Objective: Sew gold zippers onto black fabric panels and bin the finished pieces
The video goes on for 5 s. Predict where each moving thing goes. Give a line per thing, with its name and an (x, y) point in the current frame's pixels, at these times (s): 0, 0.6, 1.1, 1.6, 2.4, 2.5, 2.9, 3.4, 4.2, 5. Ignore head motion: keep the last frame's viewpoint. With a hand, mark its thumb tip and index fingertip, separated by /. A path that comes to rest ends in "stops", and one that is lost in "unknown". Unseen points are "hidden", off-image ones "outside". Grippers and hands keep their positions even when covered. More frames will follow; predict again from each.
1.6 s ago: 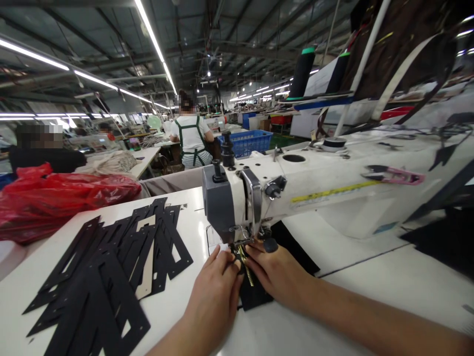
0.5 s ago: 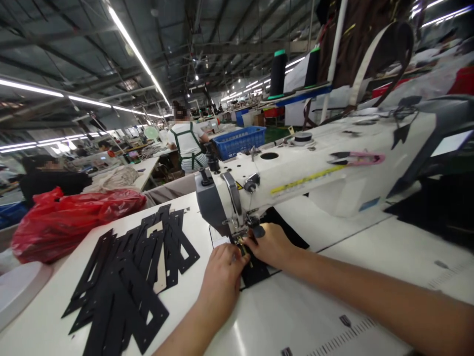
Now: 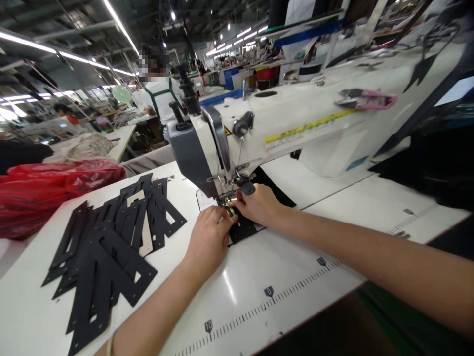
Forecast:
black fabric panel with gold zipper and slotted trim: (259, 203) (258, 202) (259, 197) (255, 195) (253, 190) (253, 190) (254, 190) (253, 188) (251, 186) (266, 203)
left hand: (226, 226)/(240, 221) (228, 234)/(231, 225) (227, 237)/(237, 229) (222, 227)/(232, 221) (223, 222)/(231, 223) (223, 220)/(231, 221) (224, 215)/(229, 217) (222, 213)/(228, 216) (226, 223)/(230, 219) unknown
right hand: (232, 199)/(239, 199) (240, 232)/(233, 218) (242, 237)/(231, 229) (240, 227)/(226, 219) (236, 214)/(223, 214) (235, 213)/(223, 213) (232, 209)/(225, 214) (232, 206)/(224, 212) (252, 210)/(248, 203) (249, 218)/(236, 205)

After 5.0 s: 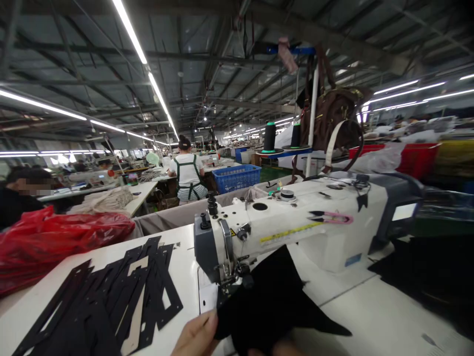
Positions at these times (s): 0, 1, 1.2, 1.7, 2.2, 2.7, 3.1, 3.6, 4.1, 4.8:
black fabric panel with gold zipper and slotted trim: (268, 302) (293, 323) (286, 329) (278, 320) (277, 322) (276, 320) (275, 320) (274, 314) (276, 320) (312, 331)

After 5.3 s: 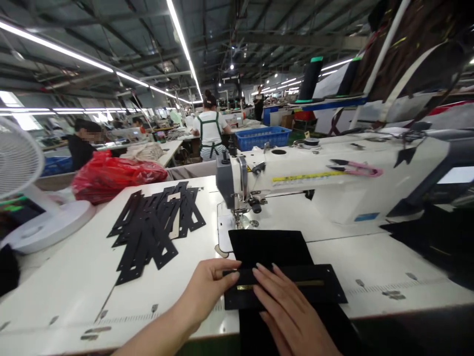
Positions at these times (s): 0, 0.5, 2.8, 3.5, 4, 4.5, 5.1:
black fabric panel with gold zipper and slotted trim: (281, 287) (228, 317) hidden hidden hidden hidden hidden
black fabric panel with gold zipper: hidden hidden outside (331, 280) (288, 282) (290, 285) (283, 284)
black slotted trim strip: (157, 240) (157, 240) hidden hidden (214, 274) (220, 263) (221, 272)
left hand: (248, 276)/(245, 266) (186, 314)/(194, 282) unknown
right hand: (271, 308)/(255, 291) (265, 297)/(278, 310) outside (293, 256)/(294, 261) (252, 257)/(242, 241) (250, 235)/(252, 229) (242, 231)/(244, 231)

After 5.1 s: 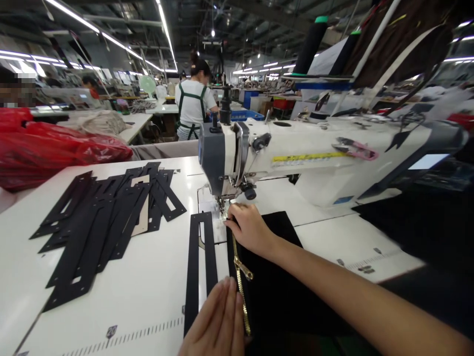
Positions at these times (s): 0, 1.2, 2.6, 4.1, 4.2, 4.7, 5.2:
black fabric panel with gold zipper: (273, 277) (275, 273) (270, 265) (268, 254) (269, 255) (270, 261) (270, 260)
black slotted trim strip: (201, 269) (203, 276) (238, 264) (229, 249) (230, 252) (234, 258) (235, 266)
left hand: (243, 327)/(243, 300) (176, 293)/(209, 263) (220, 252)/(235, 240) (212, 248)/(230, 233) (212, 247)/(230, 233) (216, 247)/(229, 235) (217, 243)/(231, 235)
right hand: (225, 220)/(227, 221) (237, 266)/(229, 249) (243, 246)/(227, 231) (244, 247)/(229, 224) (243, 247)/(228, 224) (242, 245)/(231, 225) (248, 256)/(227, 233)

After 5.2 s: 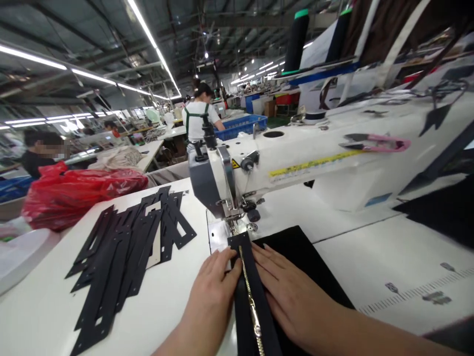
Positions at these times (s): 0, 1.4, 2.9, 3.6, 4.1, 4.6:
black fabric panel with gold zipper: (293, 292) (278, 252) (280, 258) (289, 267) (286, 256) (277, 236)
black slotted trim strip: (252, 302) (247, 265) (250, 272) (247, 275) (246, 263) (242, 244)
left hand: (229, 273)/(244, 261) (235, 251)/(243, 237) (234, 243)/(242, 239) (231, 270)/(243, 261) (231, 258)/(242, 251) (230, 239)/(238, 237)
right hand: (266, 288)/(238, 260) (261, 258)/(234, 241) (260, 257)/(234, 242) (272, 330)/(256, 330) (264, 310)/(252, 312) (254, 273)/(245, 280)

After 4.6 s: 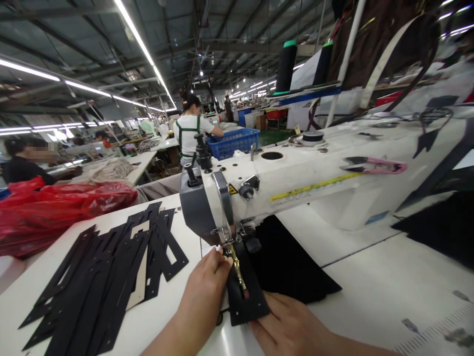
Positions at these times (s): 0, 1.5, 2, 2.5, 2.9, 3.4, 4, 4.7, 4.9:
black fabric panel with gold zipper: (280, 265) (273, 264) (273, 268) (280, 263) (280, 260) (274, 251) (270, 240) (266, 238) (266, 237)
black slotted trim strip: (241, 275) (246, 274) (240, 275) (239, 272) (240, 272) (237, 261) (237, 255) stops
left hand: (227, 269)/(236, 265) (231, 288)/(244, 271) (227, 304)/(241, 287) (232, 306)/(247, 294) (236, 303)/(247, 293) (234, 296)/(248, 286) (228, 269)/(237, 265) stops

